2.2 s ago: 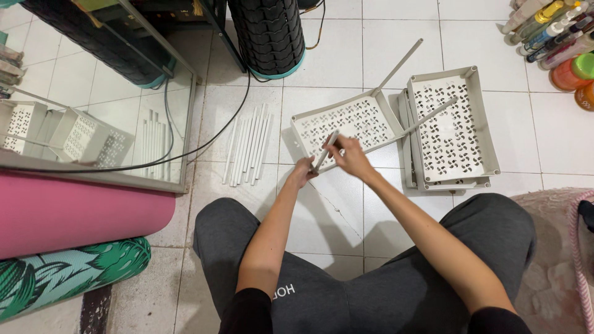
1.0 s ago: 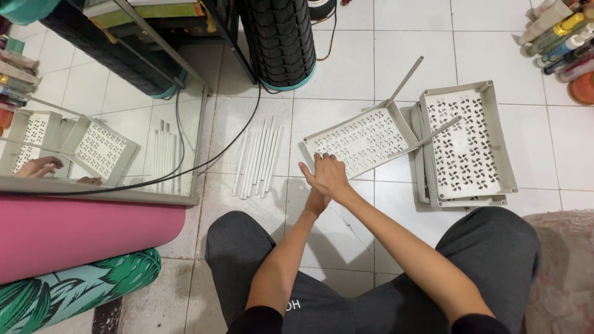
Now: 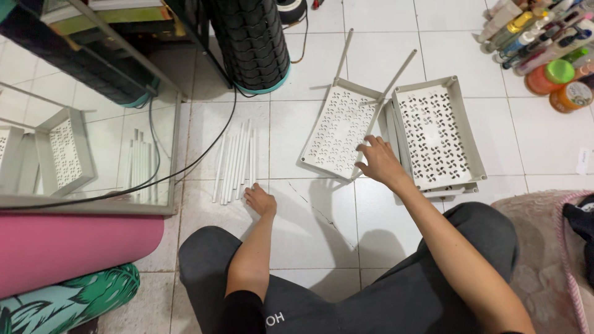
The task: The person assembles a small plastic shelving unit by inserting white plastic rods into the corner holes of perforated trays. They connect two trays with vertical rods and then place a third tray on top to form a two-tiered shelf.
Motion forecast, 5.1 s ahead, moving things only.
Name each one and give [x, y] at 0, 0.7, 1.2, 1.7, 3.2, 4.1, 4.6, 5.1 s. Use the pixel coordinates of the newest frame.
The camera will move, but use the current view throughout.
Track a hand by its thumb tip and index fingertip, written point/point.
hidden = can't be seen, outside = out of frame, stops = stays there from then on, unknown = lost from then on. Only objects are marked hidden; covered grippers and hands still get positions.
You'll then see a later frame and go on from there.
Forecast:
perforated plastic tray: [342, 130] [342, 130] [347, 124] [351, 123] [352, 131] [354, 132] [355, 135] [338, 138]
white plastic rod: [254, 158] [273, 148] [377, 131] [345, 148] [319, 158] [310, 157] [306, 156] [313, 170]
left hand: [268, 197]/[258, 186] [273, 185]/[265, 178] [343, 171]/[336, 158] [346, 204]/[337, 171] [330, 184]/[320, 174] [311, 168]/[313, 165] [307, 164]/[310, 160] [316, 164]/[314, 166]
right hand: [359, 164]/[359, 149] [350, 151]/[356, 132] [363, 128]/[360, 131] [335, 155]/[336, 150] [323, 163]/[317, 156] [284, 143]/[304, 146] [361, 171]/[374, 154] [396, 142]/[395, 140]

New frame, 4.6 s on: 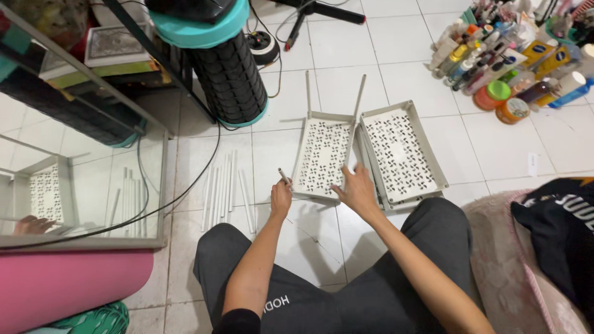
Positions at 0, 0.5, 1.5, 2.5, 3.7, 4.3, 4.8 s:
perforated plastic tray: [325, 156] [308, 159] [280, 164] [265, 186] stops
perforated plastic tray: [402, 154] [402, 154] [397, 101] [357, 156] [349, 127] [306, 160] [272, 151]
white plastic rod: [285, 179] [292, 190] [233, 183] [222, 196] [220, 204] stops
left hand: [288, 187]/[290, 184] [295, 186]/[294, 188] [227, 177]/[225, 179] [224, 174]/[209, 168] [287, 162]/[278, 146] [239, 152]/[244, 152] [206, 151]/[217, 153]
right hand: [333, 186]/[342, 171] [363, 160]/[363, 158] [398, 128]/[401, 129] [389, 170]/[393, 173] [357, 179]/[368, 178] [310, 161]/[321, 137] [331, 157]/[329, 153]

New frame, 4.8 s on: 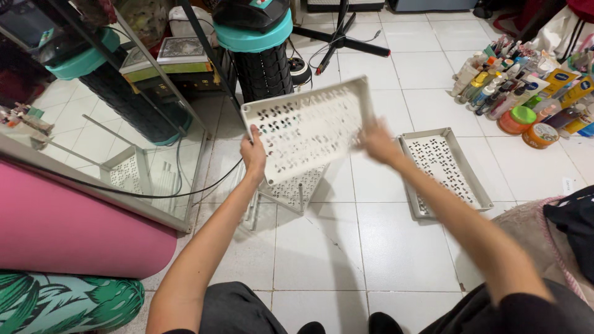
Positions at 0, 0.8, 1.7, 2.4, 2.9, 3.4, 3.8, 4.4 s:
perforated plastic tray: [295, 186] [295, 186] [310, 175] [324, 170] [323, 171] [323, 171] [320, 177] [303, 183]
perforated plastic tray: [308, 130] [345, 107] [391, 126] [327, 124] [330, 126] [330, 128] [330, 129] [343, 130]
left hand: [253, 126]/[260, 134] [308, 162]/[284, 163] [316, 198]/[320, 188] [280, 182]/[285, 173] [290, 173]/[290, 173] [292, 174]/[291, 171] [295, 178]/[291, 172] [338, 186]/[320, 181]
right hand: [360, 145]/[357, 142] [414, 92]/[409, 97] [470, 126]/[466, 132] [393, 119]/[395, 123] [395, 122]/[398, 125] [394, 123]/[396, 125] [377, 129]/[389, 129] [349, 165]/[362, 157]

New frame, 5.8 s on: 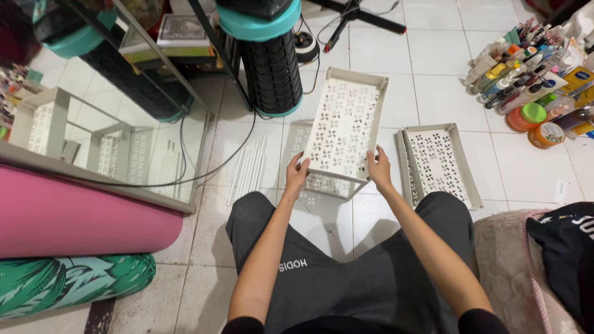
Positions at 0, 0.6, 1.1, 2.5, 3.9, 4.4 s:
perforated plastic tray: [329, 184] [331, 184] [339, 191] [338, 178] [318, 174] [323, 194]
perforated plastic tray: [346, 125] [341, 127] [331, 137] [358, 136] [361, 135] [362, 142]
left hand: [309, 160]/[305, 153] [308, 164]/[307, 160] [330, 184]/[318, 177] [302, 177]/[308, 167] [335, 181]/[327, 176] [304, 168]/[305, 160]
right hand: [369, 153]/[375, 146] [365, 160]/[361, 171] [374, 152]/[381, 155] [329, 171]/[323, 156] [349, 184]/[341, 175] [314, 174]/[308, 158]

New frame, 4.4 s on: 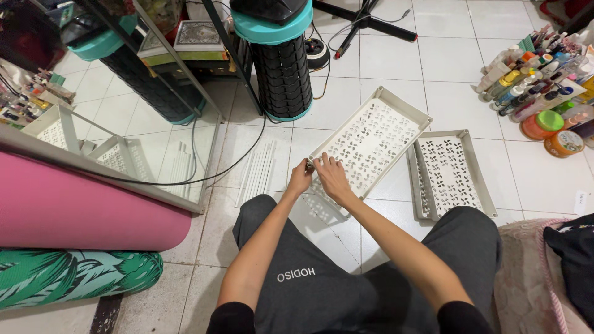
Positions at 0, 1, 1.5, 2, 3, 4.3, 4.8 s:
perforated plastic tray: [329, 197] [338, 198] [335, 192] [332, 193] [342, 196] [349, 187] [356, 172]
perforated plastic tray: [369, 144] [366, 142] [367, 140] [352, 139] [356, 153] [352, 152] [345, 135]
left hand: [310, 170]/[311, 162] [317, 161]/[319, 162] [316, 160]/[318, 156] [308, 158]/[311, 174] [305, 160]/[297, 148] [317, 159]/[312, 156] [353, 155]/[352, 155]
right hand: [320, 176]/[315, 159] [317, 183]/[322, 167] [350, 165]/[364, 154] [339, 173]/[349, 165] [373, 174]/[390, 164] [430, 144]/[431, 141] [427, 189]/[433, 185]

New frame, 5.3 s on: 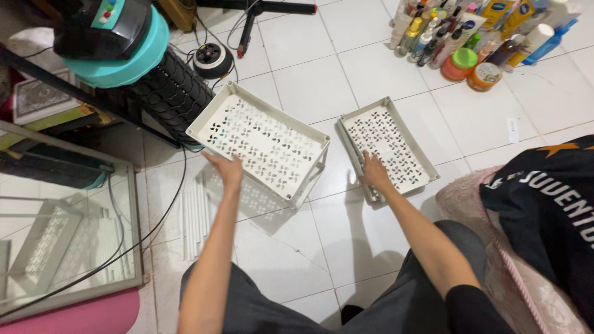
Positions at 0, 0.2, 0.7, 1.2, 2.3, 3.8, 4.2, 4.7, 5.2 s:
perforated plastic tray: [278, 190] [277, 196] [268, 210] [261, 208] stops
white plastic rod: hidden hidden hidden [202, 256] [334, 142] [304, 177] [314, 162] [331, 142] [352, 141]
left hand: [236, 155]/[200, 153] [254, 172]/[226, 160] [234, 186]/[222, 167] [189, 260]/[186, 254] [281, 203]/[273, 191] [299, 199]/[297, 195] [299, 204]/[295, 198] [194, 218]/[191, 213] [208, 246]/[199, 238]
right hand: [362, 173]/[367, 151] [322, 168]/[326, 149] [309, 226]/[317, 211] [207, 256]/[194, 247] [303, 176]/[302, 172] [259, 132]/[277, 131] [296, 187]/[298, 183] [302, 178]/[307, 172] [267, 249]/[266, 240]

